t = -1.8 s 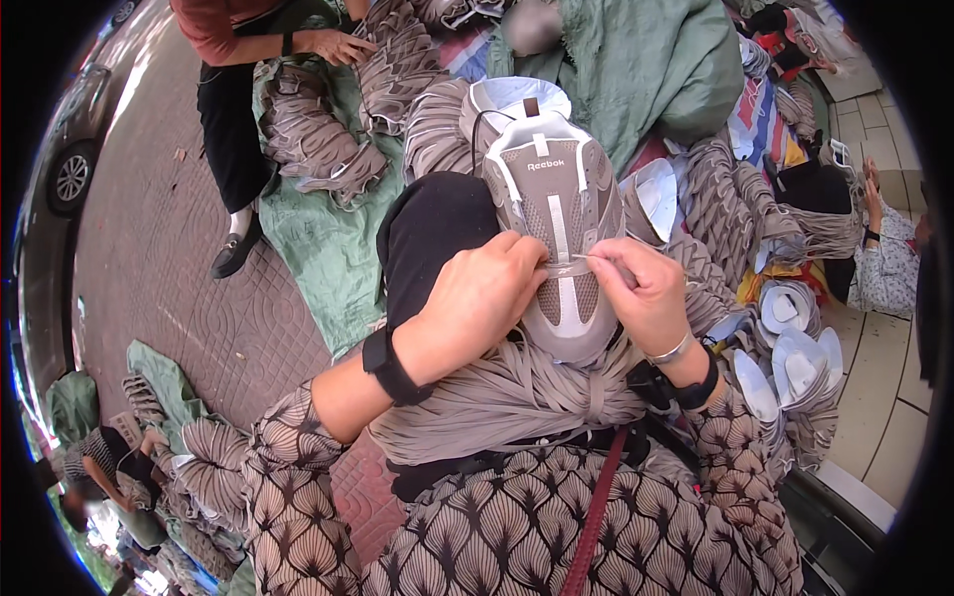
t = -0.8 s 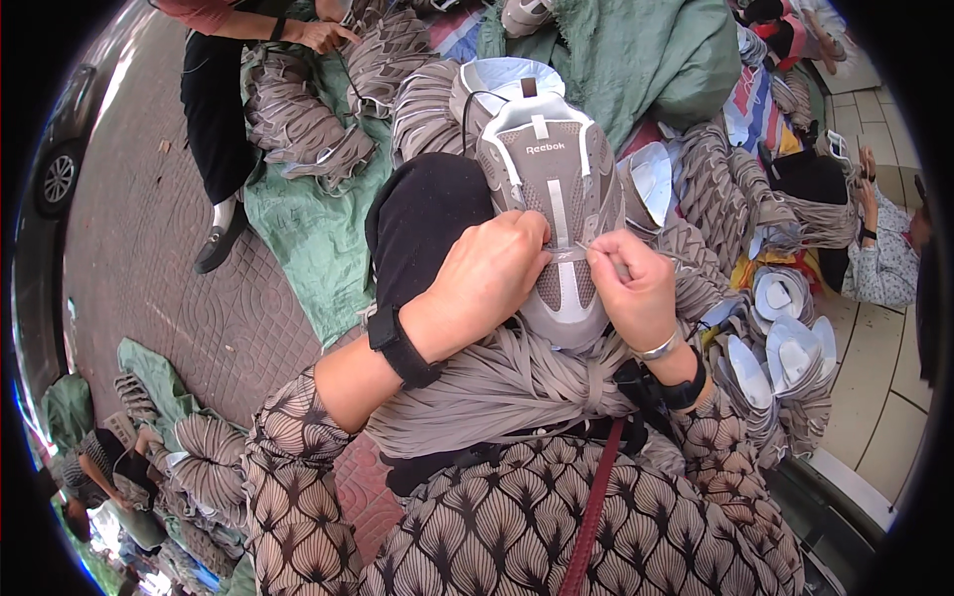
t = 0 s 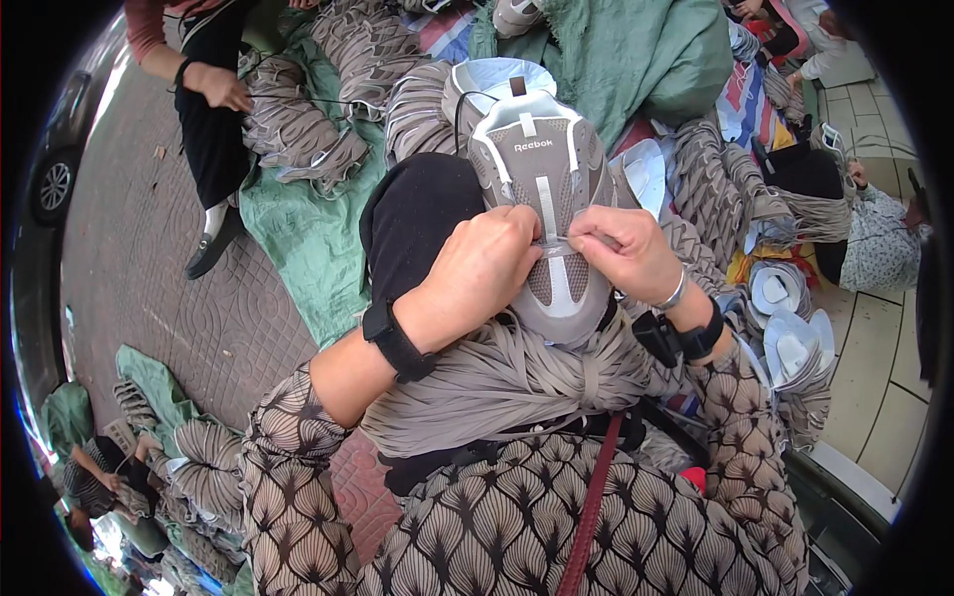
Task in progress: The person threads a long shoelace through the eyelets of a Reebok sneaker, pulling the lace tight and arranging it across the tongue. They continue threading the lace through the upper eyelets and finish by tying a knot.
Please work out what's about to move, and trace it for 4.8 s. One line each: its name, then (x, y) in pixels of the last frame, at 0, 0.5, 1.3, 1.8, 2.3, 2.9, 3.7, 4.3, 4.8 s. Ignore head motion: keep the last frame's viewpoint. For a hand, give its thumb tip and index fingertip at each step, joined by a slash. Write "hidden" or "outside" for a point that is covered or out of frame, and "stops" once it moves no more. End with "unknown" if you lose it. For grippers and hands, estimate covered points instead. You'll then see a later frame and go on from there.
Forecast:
grey flat shoelace: (555, 249) (556, 248) (566, 234) (516, 242) (569, 248) (562, 254) (563, 253) (555, 260) (554, 253)
grey Reebok sneaker upper: (547, 221) (550, 221) (558, 245) (558, 245) (558, 245) (558, 245) (566, 235) (556, 240) (553, 238)
left hand: (535, 250)/(525, 236) (532, 250)/(525, 235) (536, 219)/(525, 227) (130, 389)/(131, 401) (160, 334)/(163, 326) (499, 263)/(494, 266) (516, 263)/(509, 263) (516, 265)/(503, 253) (528, 220)/(521, 228)
right hand: (582, 242)/(579, 240) (581, 237)/(582, 230) (718, 255)/(714, 260) (810, 279)/(807, 277) (880, 366)/(882, 359) (645, 233)/(642, 231) (601, 252)/(616, 252) (591, 258)/(579, 227) (596, 246)/(597, 233)

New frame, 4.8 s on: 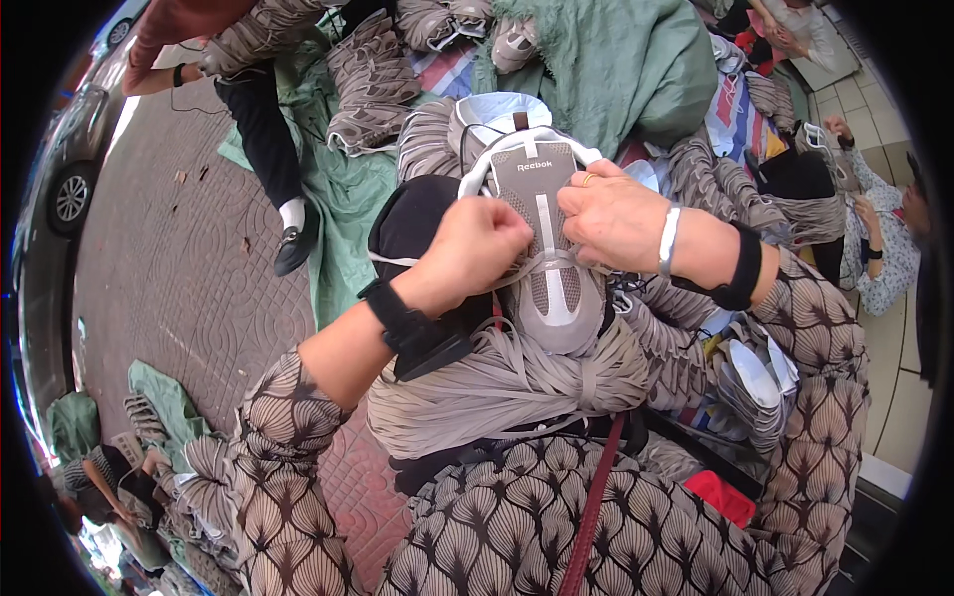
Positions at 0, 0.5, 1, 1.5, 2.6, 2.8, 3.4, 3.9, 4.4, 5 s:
grey flat shoelace: (550, 259) (564, 255) (553, 257) (543, 251) (553, 236) (563, 248) (563, 247) (563, 247) (561, 286) (553, 154)
grey Reebok sneaker upper: (546, 241) (559, 238) (557, 234) (550, 226) (550, 226) (550, 226) (561, 226) (557, 226) (558, 234) (560, 224)
left hand: (525, 231)/(520, 239) (545, 204)/(537, 211) (544, 203)/(537, 212) (490, 102)/(489, 101) outside outside (546, 257)/(544, 230) (534, 281)/(534, 266) (537, 347)/(574, 304) (562, 265)/(555, 257)
right hand: (588, 252)/(588, 240) (590, 234)/(597, 229) (582, 242)/(585, 242) (499, 92)/(489, 105) (485, 35)/(489, 76) outside/(503, 10) outside outside outside outside

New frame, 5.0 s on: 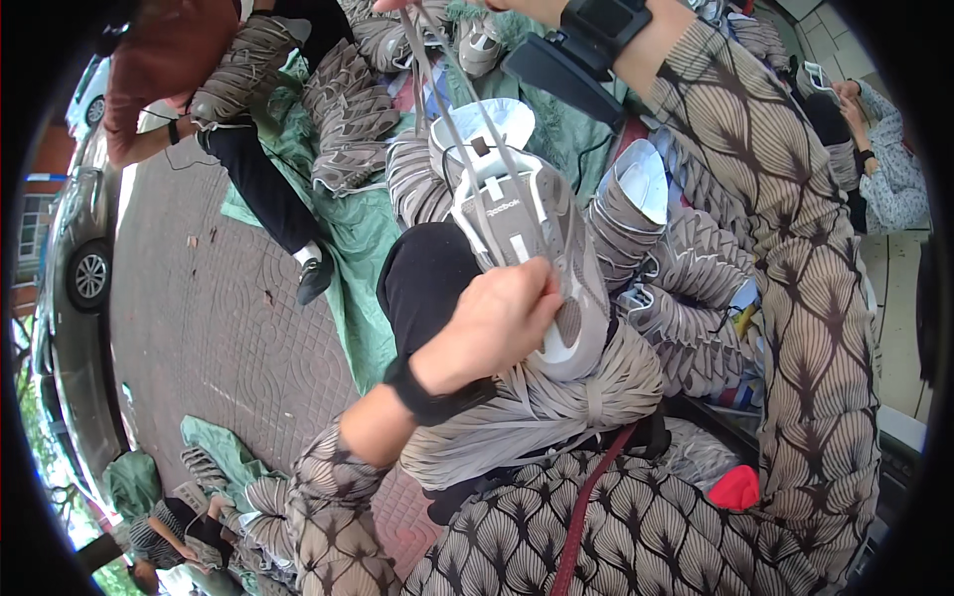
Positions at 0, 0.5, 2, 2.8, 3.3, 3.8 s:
grey flat shoelace: (514, 186) (528, 200) (540, 287) (509, 300) (535, 281) (542, 283)
left hand: (552, 296)/(543, 289) (552, 284)/(554, 272) (375, 128)/(407, 167) (181, 401)/(186, 385) (269, 310)/(275, 295) (481, 297)/(479, 296)
right hand: outside outside (458, 16)/(473, 19) unknown

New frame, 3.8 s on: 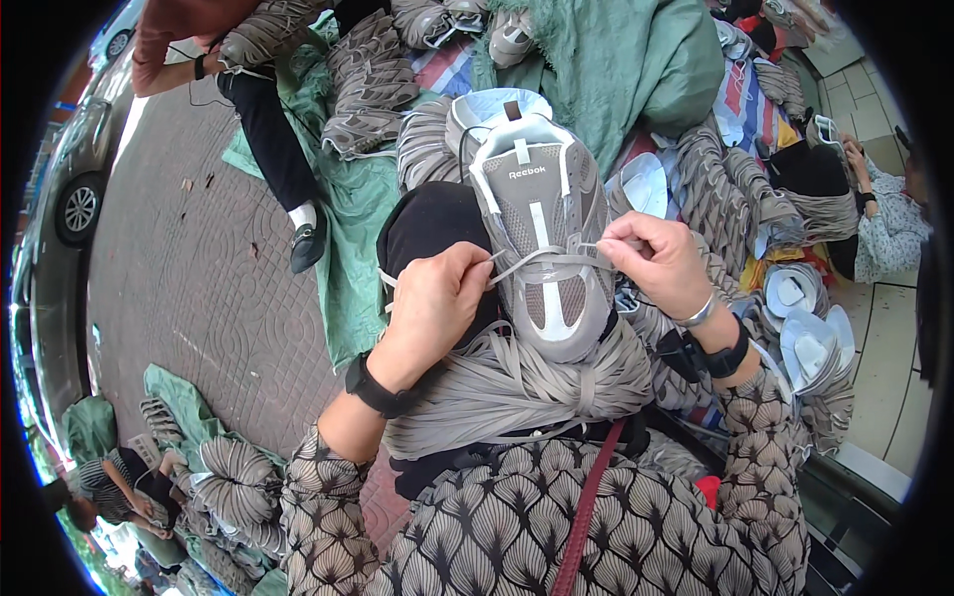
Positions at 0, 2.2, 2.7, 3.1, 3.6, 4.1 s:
grey flat shoelace: (546, 258) (537, 262) (545, 253) (555, 276) (555, 257) (561, 247)
left hand: (482, 263)/(480, 263) (457, 35)/(453, 27) outside (528, 215)/(520, 201) (519, 255)/(509, 244) (521, 246)/(510, 241)
right hand: (606, 247)/(610, 248) (464, 34)/(464, 48) (470, 35)/(473, 71) outside outside outside

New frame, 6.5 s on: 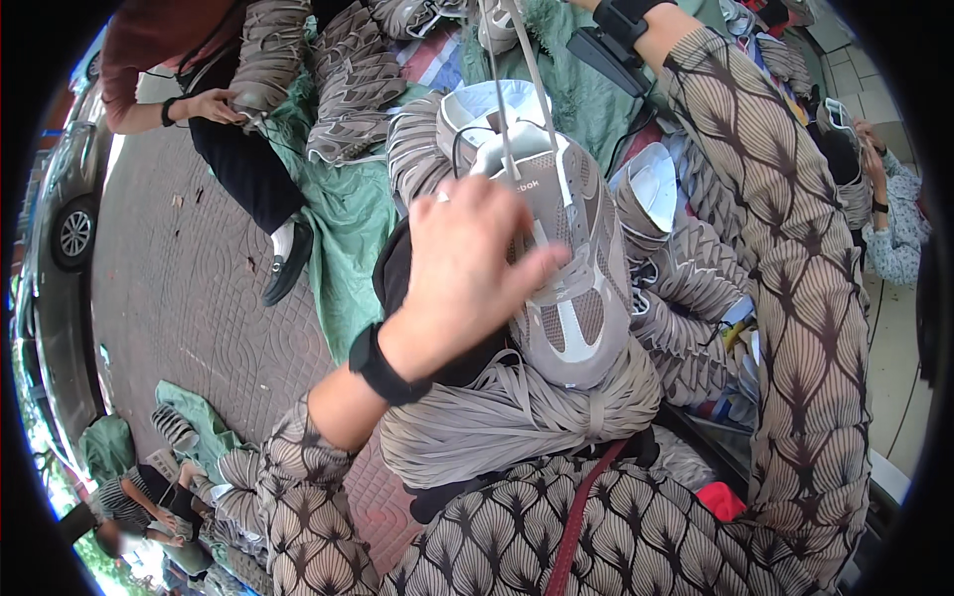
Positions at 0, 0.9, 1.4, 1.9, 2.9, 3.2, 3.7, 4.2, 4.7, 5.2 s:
grey flat shoelace: (562, 280) (563, 286) (565, 312) (549, 272) (551, 272) (548, 274) (551, 275) stops
left hand: (551, 249)/(520, 222) (514, 107)/(549, 129) (301, 8)/(382, 31) (183, 367)/(187, 353) (485, 270)/(477, 262) (485, 284)/(479, 278) (503, 276)/(494, 276) (499, 277)/(503, 250) (505, 286)/(497, 267) (515, 114)/(515, 118)
right hand: outside outside (508, 126)/(508, 191) (875, 225)/(878, 236) (610, 279)/(608, 268) (603, 265)/(602, 258) (609, 245)/(622, 242) (583, 267)/(590, 240) (609, 272)/(604, 239) (524, 45)/(523, 60)

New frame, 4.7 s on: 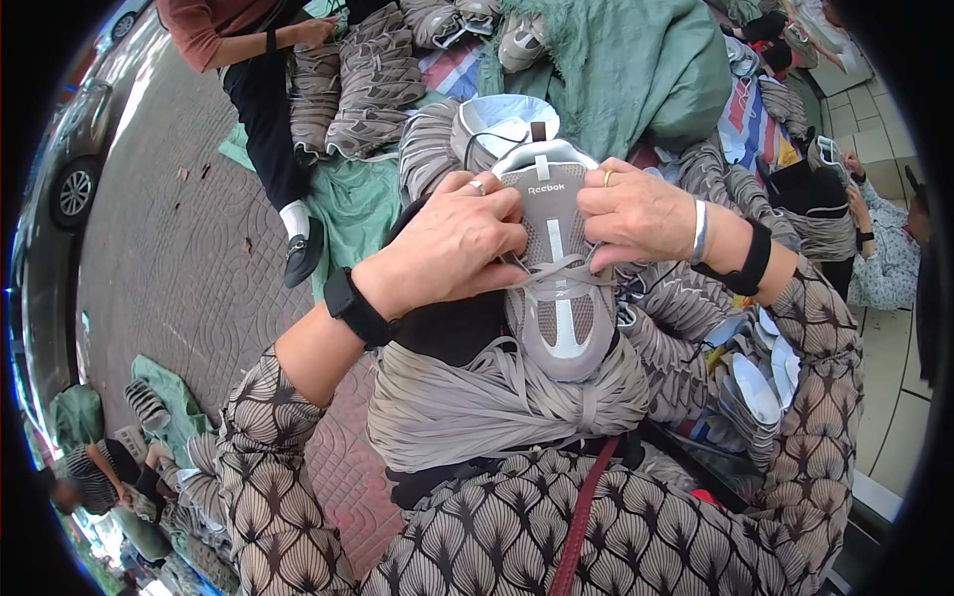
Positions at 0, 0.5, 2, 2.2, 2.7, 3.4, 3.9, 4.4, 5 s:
left hand: (510, 273)/(505, 253) (537, 116)/(536, 121) (532, 273)/(529, 255) (520, 274)/(522, 260) (517, 290)/(513, 281) (517, 268)/(523, 249) (557, 269)/(559, 255) (532, 259)/(532, 240) (525, 274)/(522, 264)
right hand: (607, 268)/(604, 237) (552, 59)/(549, 73) outside/(556, 15) outside/(572, 9) outside/(552, 0) outside outside outside outside

